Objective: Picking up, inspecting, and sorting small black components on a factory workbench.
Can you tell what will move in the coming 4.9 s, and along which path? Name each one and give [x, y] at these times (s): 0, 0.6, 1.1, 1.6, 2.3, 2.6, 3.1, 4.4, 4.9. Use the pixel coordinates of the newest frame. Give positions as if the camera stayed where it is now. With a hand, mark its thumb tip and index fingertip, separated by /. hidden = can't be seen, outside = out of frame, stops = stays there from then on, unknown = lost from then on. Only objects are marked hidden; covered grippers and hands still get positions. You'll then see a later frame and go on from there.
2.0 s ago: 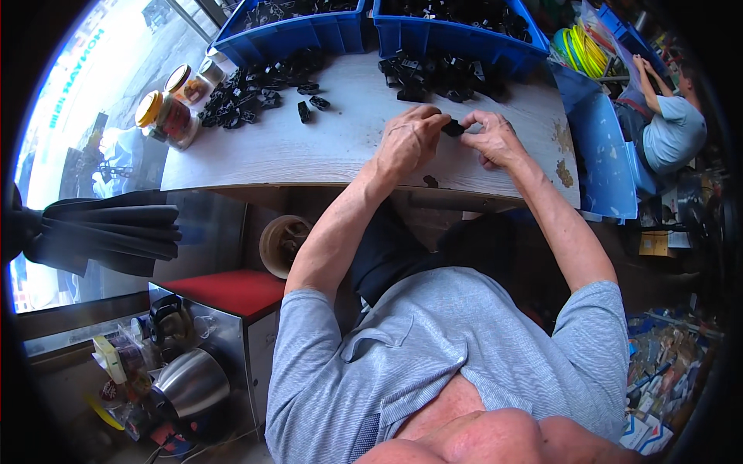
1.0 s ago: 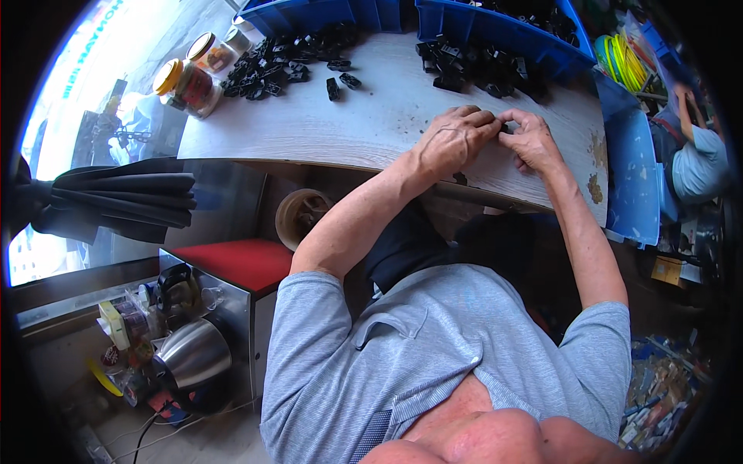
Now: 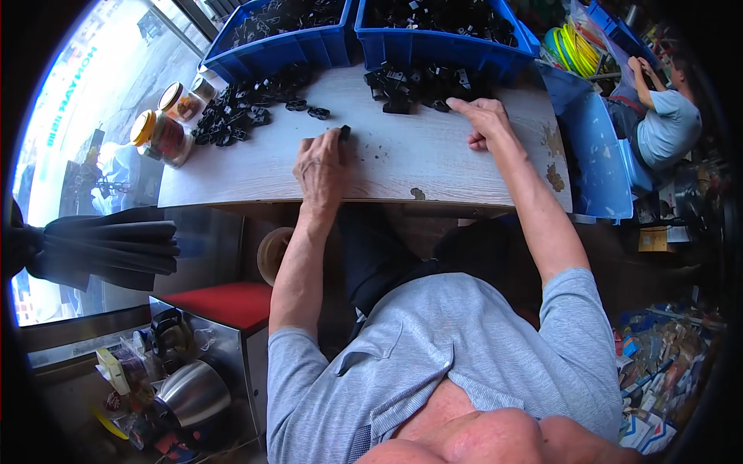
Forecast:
small black plastic insert: [345, 133] [351, 136] [393, 139] hidden hidden hidden hidden hidden hidden
black rectangular plastic housing: [441, 106] [458, 115] [457, 118] [456, 136] [459, 129] hidden hidden hidden hidden
small black plastic insert: [318, 113] [318, 113] [318, 113] [318, 113] [318, 113] [328, 119] [336, 122] [377, 131] [374, 133]
black rectangular plastic housing: hidden hidden hidden hidden hidden hidden [469, 94] [446, 123] [437, 132]
left hand: [341, 141]/[337, 131] [345, 146]/[344, 131] [388, 146]/[388, 129] [439, 140]/[454, 128] [365, 122]/[369, 99] [328, 128]/[332, 109] [356, 119]/[344, 113] [369, 139]/[378, 121] [370, 139]/[365, 123]
right hand: [450, 98]/[462, 110] [456, 115]/[456, 112] [454, 127]/[461, 117] [451, 146]/[446, 135] [459, 139]/[463, 128] [524, 97]/[529, 99] [465, 84]/[472, 87] [450, 133]/[455, 124] [443, 142]/[446, 132]

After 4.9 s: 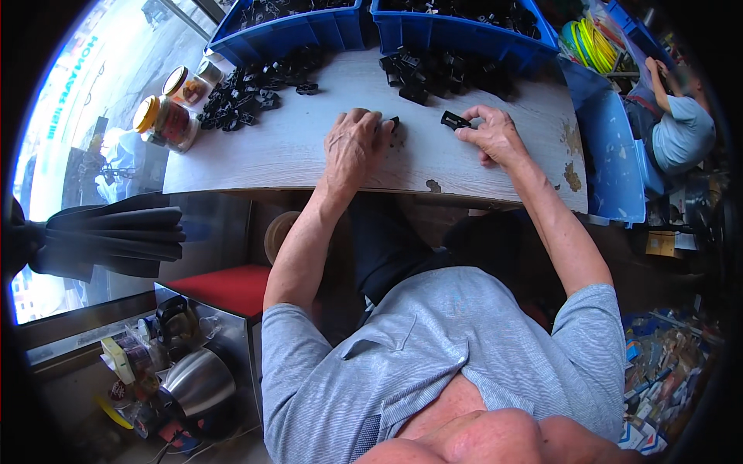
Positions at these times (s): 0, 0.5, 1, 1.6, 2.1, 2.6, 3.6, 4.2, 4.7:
small black plastic insert: [394, 123] [431, 130] hidden hidden hidden hidden hidden hidden hidden
black rectangular plastic housing: [455, 122] [448, 135] [458, 136] [567, 101] hidden hidden hidden hidden hidden
small black plastic insert: [308, 89] [308, 89] [308, 89] [346, 98] [381, 109] [406, 104] [449, 121] hidden hidden
black rectangular plastic housing: hidden hidden hidden hidden [507, 95] [492, 106] [459, 121] stops
left hand: [386, 126]/[380, 109] [419, 135]/[426, 121] [437, 150]/[456, 124] [326, 102]/[331, 83] [377, 120]/[379, 103] [407, 109]/[407, 96] [431, 124]/[444, 113] [430, 134]/[446, 117] [393, 98]/[400, 78]
right hand: [460, 132]/[464, 122] [451, 145]/[451, 131] [455, 146]/[452, 133] [550, 103]/[555, 104] [501, 85]/[509, 93] [490, 106]/[492, 106] [452, 131]/[449, 115] [448, 134]/[445, 120] [456, 131]/[461, 120]

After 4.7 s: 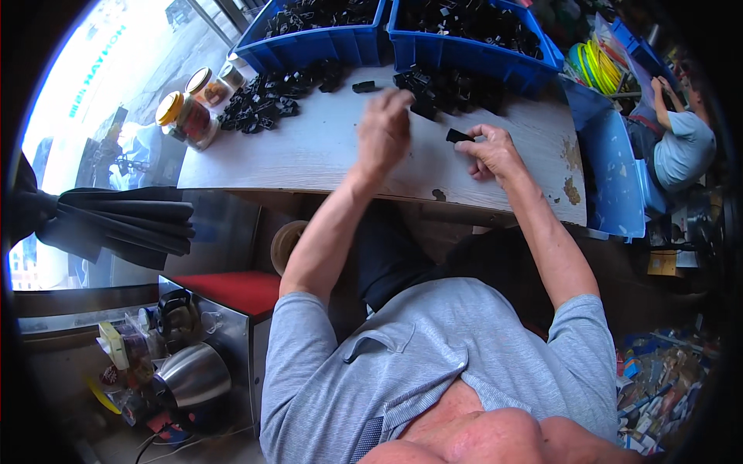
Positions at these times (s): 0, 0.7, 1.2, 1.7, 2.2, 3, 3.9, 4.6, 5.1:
small black plastic insert: [363, 87] [382, 93] [416, 109] [466, 120] [458, 135] [449, 135] hidden hidden hidden
black rectangular plastic housing: hidden [498, 109] [486, 112] [472, 129] [466, 134] [455, 136] [465, 130] hidden hidden
black rectangular plastic housing: hidden hidden hidden hidden hidden hidden hidden [509, 103] [495, 113]
left hand: [402, 113]/[409, 94] [377, 103]/[382, 93] [417, 115]/[416, 105] [459, 125]/[460, 115] [447, 145]/[458, 130] [438, 136]/[447, 127] [336, 93]/[335, 79] [390, 132]/[392, 121] [393, 138]/[401, 123]
right hand: [460, 146]/[465, 136] [503, 107]/[507, 106] [488, 115]/[495, 119] [467, 133]/[471, 139] [458, 141]/[459, 129] [457, 144]/[457, 130] [473, 135]/[479, 135] [499, 107]/[506, 94] [492, 119]/[502, 114]

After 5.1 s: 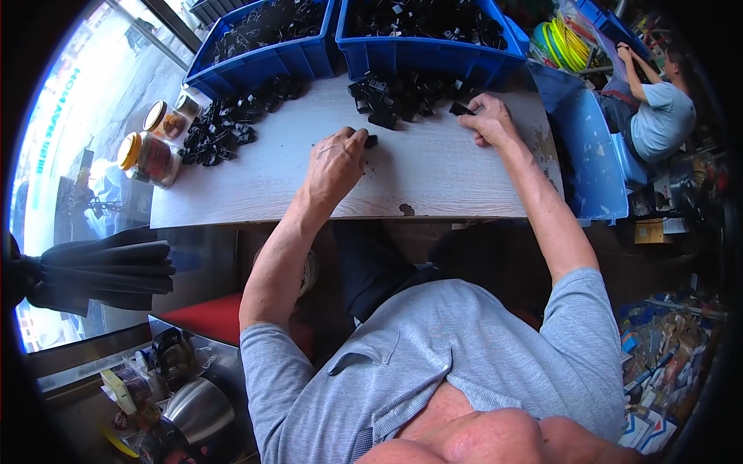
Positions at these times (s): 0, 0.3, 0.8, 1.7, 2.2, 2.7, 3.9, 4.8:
small black plastic insert: [370, 142] [376, 140] [412, 133] hidden hidden hidden hidden hidden
black rectangular plastic housing: [461, 110] [458, 118] [456, 122] [452, 142] [510, 103] hidden hidden hidden
small black plastic insert: hidden hidden hidden hidden hidden [312, 136] [440, 145] hidden
black rectangular plastic housing: hidden hidden hidden hidden hidden [484, 91] [447, 144] [515, 99]
left hand: [355, 151]/[362, 134] [363, 155]/[370, 135] [403, 143]/[411, 126] [432, 151]/[448, 131] [254, 144]/[255, 129] [305, 142]/[312, 124] [422, 151]/[438, 134] [260, 120]/[253, 121]
right hand: [459, 117]/[469, 109] [459, 131]/[468, 121] [456, 132]/[463, 122] [449, 148]/[445, 136] [505, 109]/[510, 108] [471, 98]/[479, 80] [442, 155]/[436, 142] [502, 108]/[507, 109]

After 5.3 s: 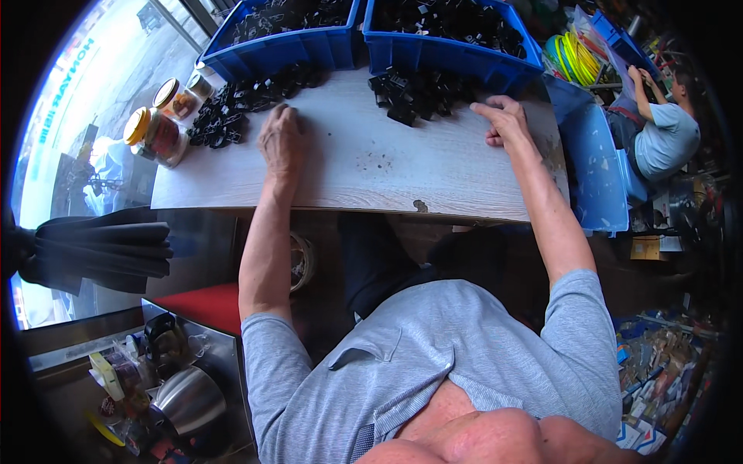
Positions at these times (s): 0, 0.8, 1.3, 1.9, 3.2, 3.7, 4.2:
small black plastic insert: hidden [361, 126] [456, 148] hidden hidden hidden hidden
black rectangular plastic housing: hidden [466, 132] [464, 147] [455, 146] hidden hidden hidden
small black plastic insert: hidden hidden hidden hidden [388, 137] [438, 137] hidden
black rectangular plastic housing: hidden hidden hidden hidden [482, 95] [455, 141] [469, 145]
left hand: [296, 116]/[293, 107] [352, 139]/[357, 120] [442, 155]/[459, 140] [311, 133]/[320, 109] [375, 150]/[385, 131] [422, 145]/[431, 127] [447, 152]/[463, 135]
right hand: [475, 102]/[486, 101] [469, 140]/[474, 134] [462, 158]/[454, 144] [458, 155]/[460, 145] [472, 102]/[478, 88] [458, 151]/[459, 139] [461, 155]/[458, 144]

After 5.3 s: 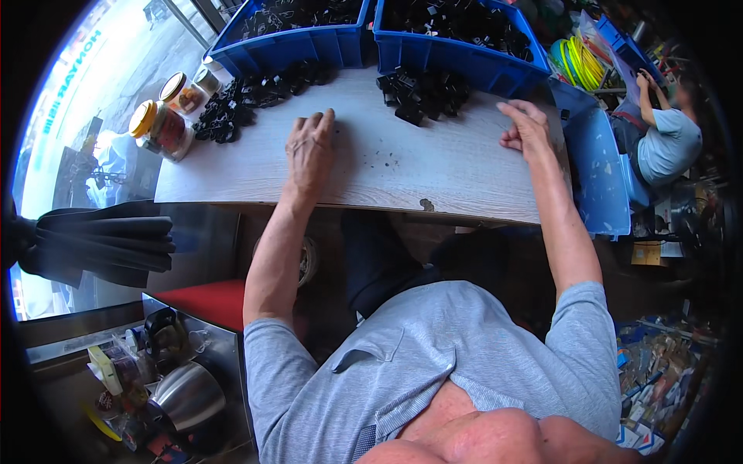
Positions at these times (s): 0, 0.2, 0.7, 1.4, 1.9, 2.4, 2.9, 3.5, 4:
small black plastic insert: hidden hidden [367, 123] [364, 126] [459, 144] hidden hidden hidden hidden
black rectangular plastic housing: hidden hidden hidden [460, 139] [466, 144] [470, 145] [479, 137] hidden hidden
small black plastic insert: hidden hidden hidden hidden hidden hidden [330, 110] [323, 107] [373, 113]
left hand: [321, 137]/[330, 109] [354, 142]/[363, 120] [359, 138]/[363, 120] [357, 139]/[362, 119] [445, 148]/[456, 133] [450, 159]/[466, 135] [286, 107]/[287, 88] [310, 122]/[317, 101] [352, 127]/[358, 108]
right hand: [502, 103]/[508, 103] [467, 87]/[477, 99] [463, 92]/[466, 96] [463, 134]/[466, 133] [458, 154]/[457, 142] [466, 154]/[459, 142] [478, 144]/[482, 138] [479, 119]/[486, 117] [451, 112]/[463, 105]

